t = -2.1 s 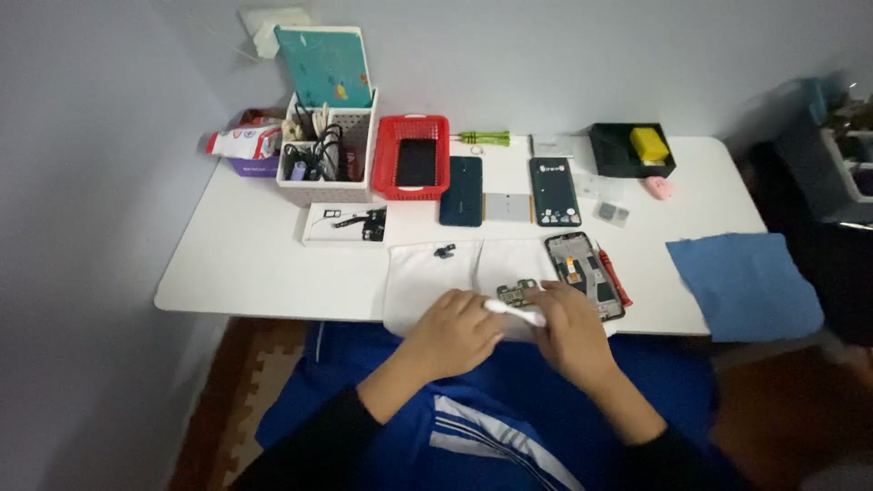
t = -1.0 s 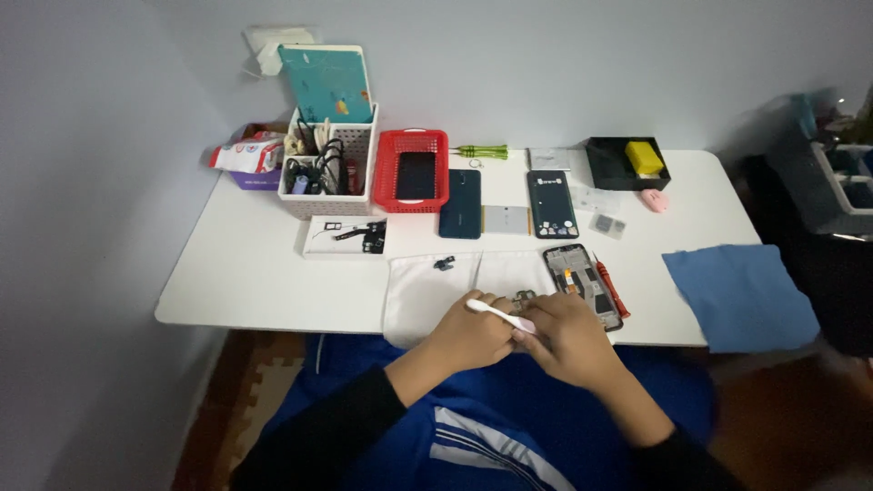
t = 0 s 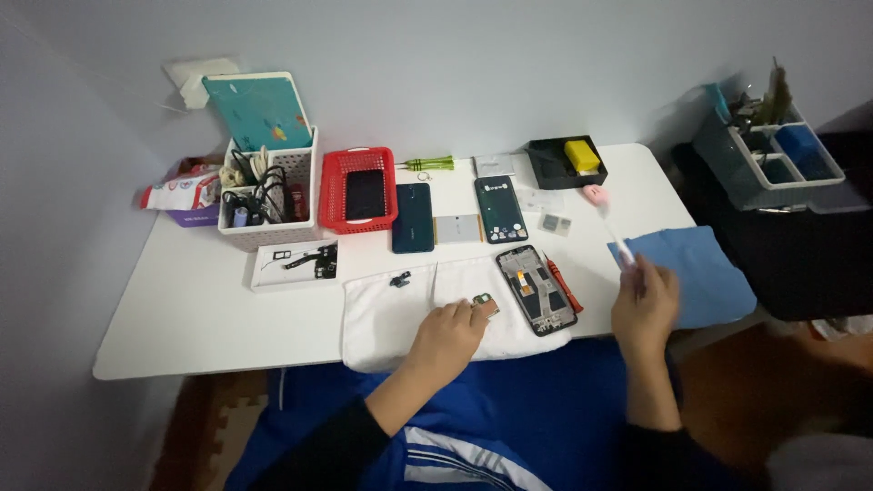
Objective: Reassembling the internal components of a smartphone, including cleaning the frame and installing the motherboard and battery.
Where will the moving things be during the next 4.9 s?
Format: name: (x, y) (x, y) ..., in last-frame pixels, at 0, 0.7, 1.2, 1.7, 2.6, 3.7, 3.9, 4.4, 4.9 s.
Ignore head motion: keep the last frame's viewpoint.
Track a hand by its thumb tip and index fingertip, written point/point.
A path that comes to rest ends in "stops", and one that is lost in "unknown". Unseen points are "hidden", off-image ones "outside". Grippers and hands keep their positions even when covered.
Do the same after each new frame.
pink and white toothbrush: (618, 243) (608, 220) stops
motherboard with copper shield: (486, 304) (488, 304) (486, 305) (485, 304) (480, 294) (463, 249) (456, 247) (471, 261) (474, 274)
open phone frame: (535, 289) (535, 289) (535, 289) (531, 288) (528, 292) (505, 311) stops
left hand: (481, 319)/(477, 316) (484, 316)/(473, 323) (476, 316)/(473, 315) (474, 317)/(476, 309) (469, 302)/(466, 299) (449, 247)/(450, 245) (452, 251)/(445, 245) (459, 272)/(454, 253) (460, 287)/(458, 267)
right hand: (630, 272)/(636, 261) (587, 237)/(587, 230) (591, 267)/(632, 252) (523, 318)/(567, 280) (521, 324)/(567, 307) (471, 269)/(476, 238) (467, 264)/(465, 237) (480, 254)/(474, 245) (482, 264)/(477, 257)

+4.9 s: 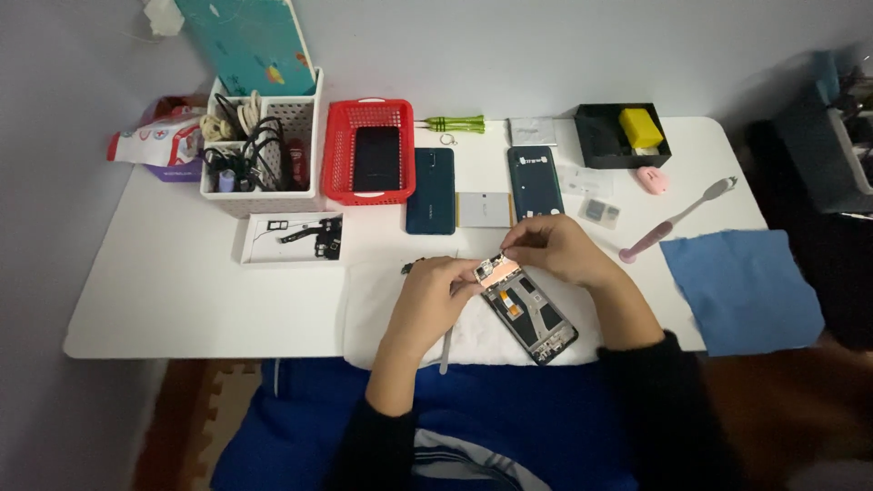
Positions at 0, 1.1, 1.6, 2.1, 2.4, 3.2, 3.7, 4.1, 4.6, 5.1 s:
left hand: (480, 287)/(480, 262) (466, 279)/(473, 272) (462, 279)/(472, 274) (461, 281)/(472, 276) (457, 283)/(472, 276) (463, 293)/(486, 280) (464, 294)/(488, 282) (467, 294)/(488, 284) (475, 295)/(499, 282) (462, 289)/(490, 266)
right hand: (506, 257)/(501, 248) (510, 254)/(505, 247) (511, 256)/(507, 249) (506, 257)/(502, 250) (506, 255)/(502, 248) (515, 263)/(509, 252) (509, 260)/(510, 253) (510, 260)/(509, 256) (508, 266)/(504, 254) (533, 262)/(537, 246)

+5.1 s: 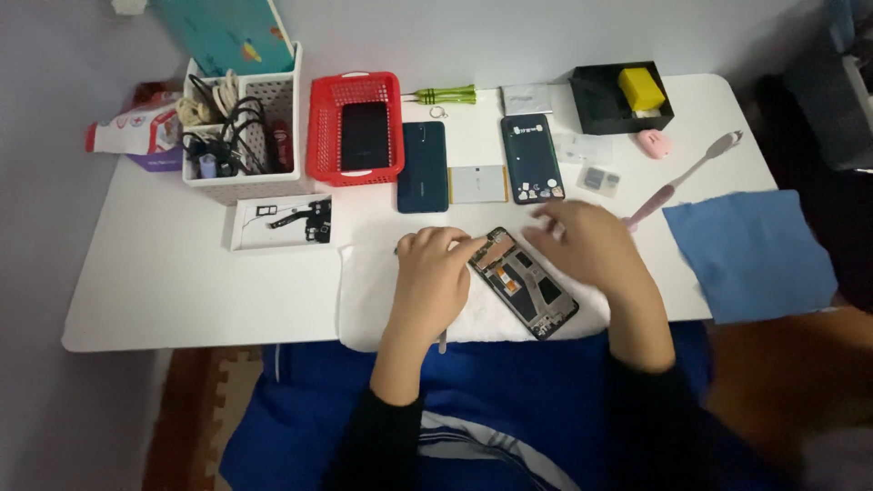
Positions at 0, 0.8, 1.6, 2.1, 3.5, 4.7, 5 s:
motherboard with copper shield: (492, 250) (484, 270) (473, 277) stops
small dark circuit board: hidden hidden hidden (406, 247) (552, 283) (565, 274) (567, 275)
left hand: (457, 266)/(486, 240) (473, 297)/(479, 248) (462, 304)/(457, 228) (410, 262)/(403, 236) (532, 294)/(548, 290) (563, 321)/(559, 280) (568, 323)/(561, 274)
right hand: (530, 234)/(534, 218) (554, 346)/(568, 279) (565, 322)/(560, 251) (563, 306)/(562, 245) (551, 281)/(551, 285) (580, 266)/(573, 264) (581, 263)/(575, 266)

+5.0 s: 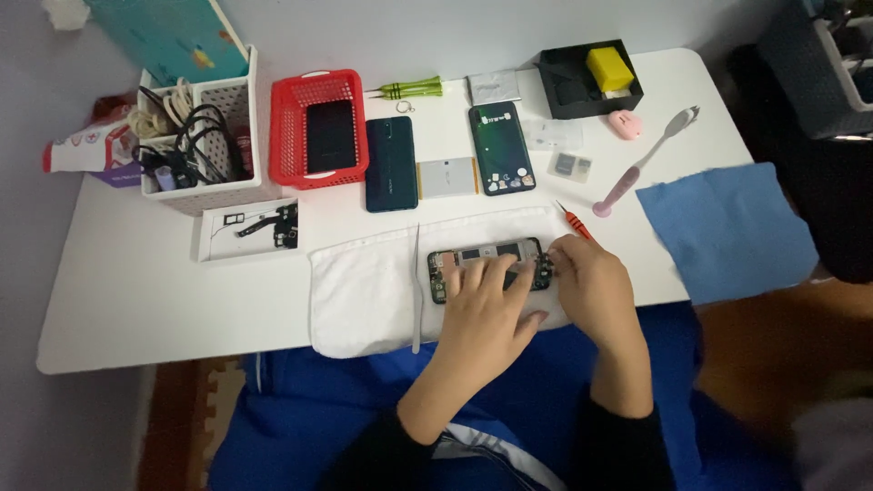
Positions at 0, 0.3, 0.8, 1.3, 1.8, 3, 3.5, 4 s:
right hand: (556, 252)/(551, 254) (548, 255)/(545, 258) (546, 262)/(548, 257) (551, 276)/(554, 266) stops

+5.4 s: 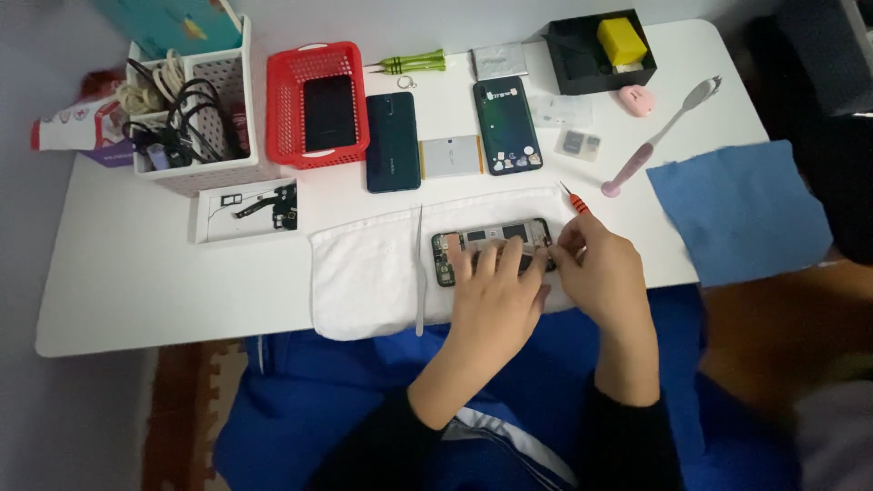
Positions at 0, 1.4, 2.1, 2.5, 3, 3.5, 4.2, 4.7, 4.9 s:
left hand: (545, 289)/(544, 255) (546, 292)/(538, 263) (545, 297)/(541, 253) (554, 294)/(542, 253) (483, 250)/(487, 225) (436, 249)/(443, 235) (453, 278)/(451, 245) (447, 278)/(448, 260) (448, 282)/(453, 262)
right hand: (556, 253)/(561, 244) (561, 262)/(554, 228) (575, 246)/(561, 227) (569, 253)/(547, 244) (572, 246)/(550, 237) (508, 264)/(494, 254) (485, 280)/(470, 264) (472, 284)/(475, 280) (474, 284)/(475, 283)

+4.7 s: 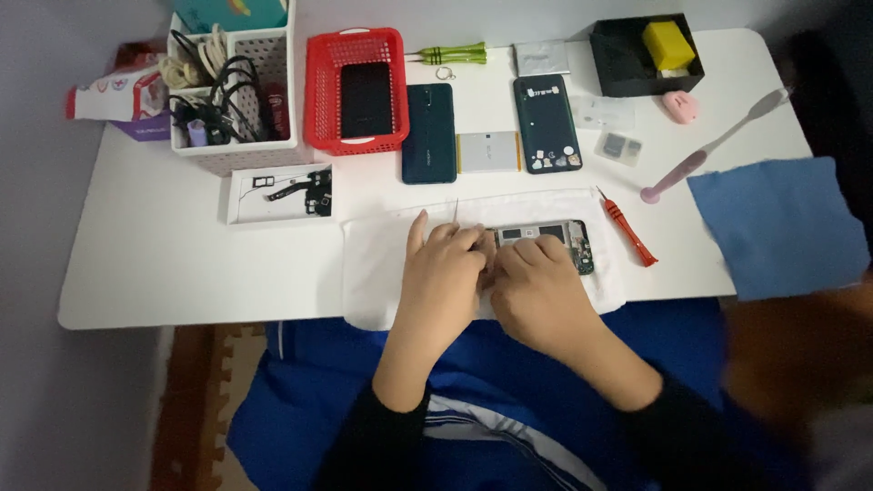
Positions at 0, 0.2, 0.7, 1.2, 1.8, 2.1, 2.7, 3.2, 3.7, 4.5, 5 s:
black flex cable: (288, 190) (288, 190) (288, 190) (288, 190) (288, 190) (288, 190) (288, 190) (288, 190) (290, 192) (457, 219) (533, 245)
left hand: (477, 275)/(478, 257) (477, 280)/(483, 260) (484, 277)/(489, 253) (491, 267)/(484, 250) (487, 279)/(491, 255) (490, 276)/(489, 249) (476, 266)/(474, 232) (249, 199)/(260, 184) (268, 202)/(269, 205) (424, 233)/(416, 233) (496, 242)/(496, 247)
right hand: (502, 284)/(504, 280) (505, 284)/(505, 283) (516, 288)/(504, 268) (508, 279)/(503, 275) (506, 287)/(504, 275) (521, 282)/(508, 263) (526, 297)/(514, 265) (522, 295)/(515, 270) (524, 297)/(514, 275) (525, 304)/(537, 279) (527, 304)/(529, 295)

